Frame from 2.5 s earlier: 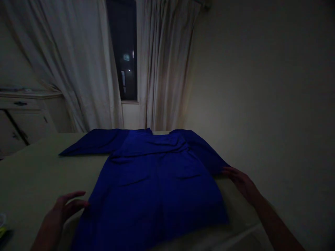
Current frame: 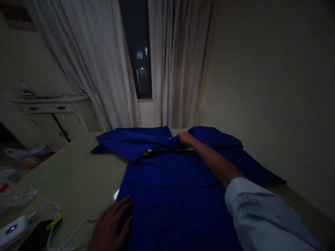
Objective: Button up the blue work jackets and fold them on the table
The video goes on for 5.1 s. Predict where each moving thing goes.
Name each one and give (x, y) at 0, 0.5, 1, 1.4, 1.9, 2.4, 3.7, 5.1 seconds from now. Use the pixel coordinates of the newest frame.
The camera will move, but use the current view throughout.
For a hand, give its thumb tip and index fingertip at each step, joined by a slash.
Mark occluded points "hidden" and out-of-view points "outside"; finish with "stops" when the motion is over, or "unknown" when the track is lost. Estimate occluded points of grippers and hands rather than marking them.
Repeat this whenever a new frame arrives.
blue work jacket with neon stripes: (176, 176) (176, 174) (174, 172) (177, 173) (184, 180) (180, 174) (182, 176) (181, 177)
left hand: (130, 217)/(133, 204) (129, 218)/(134, 204) (129, 217)/(135, 204) (130, 215)/(135, 200) (120, 239)/(128, 214) (177, 170)/(175, 174) (181, 171)/(181, 171) (178, 172)/(180, 169)
right hand: (177, 137)/(176, 132) (124, 154)/(131, 139) (114, 151)/(114, 141) (167, 178)/(164, 169) (180, 184)/(183, 171) (181, 179)/(180, 177) (183, 171)/(183, 174) (182, 175)/(181, 174)

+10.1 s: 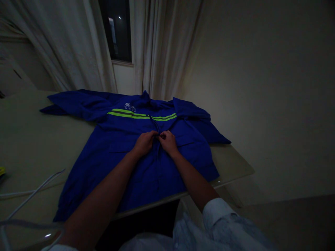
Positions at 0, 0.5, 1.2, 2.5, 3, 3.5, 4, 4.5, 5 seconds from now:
left hand: (153, 137)/(158, 134) (152, 137)/(159, 134) (153, 137)/(160, 133) (169, 140)/(174, 127) unknown

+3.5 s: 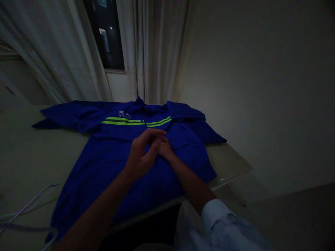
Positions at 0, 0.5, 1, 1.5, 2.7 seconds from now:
left hand: (159, 145)/(162, 140) (150, 149)/(147, 154) (155, 153)/(155, 156) (158, 152)/(157, 156) (160, 153)/(158, 155)

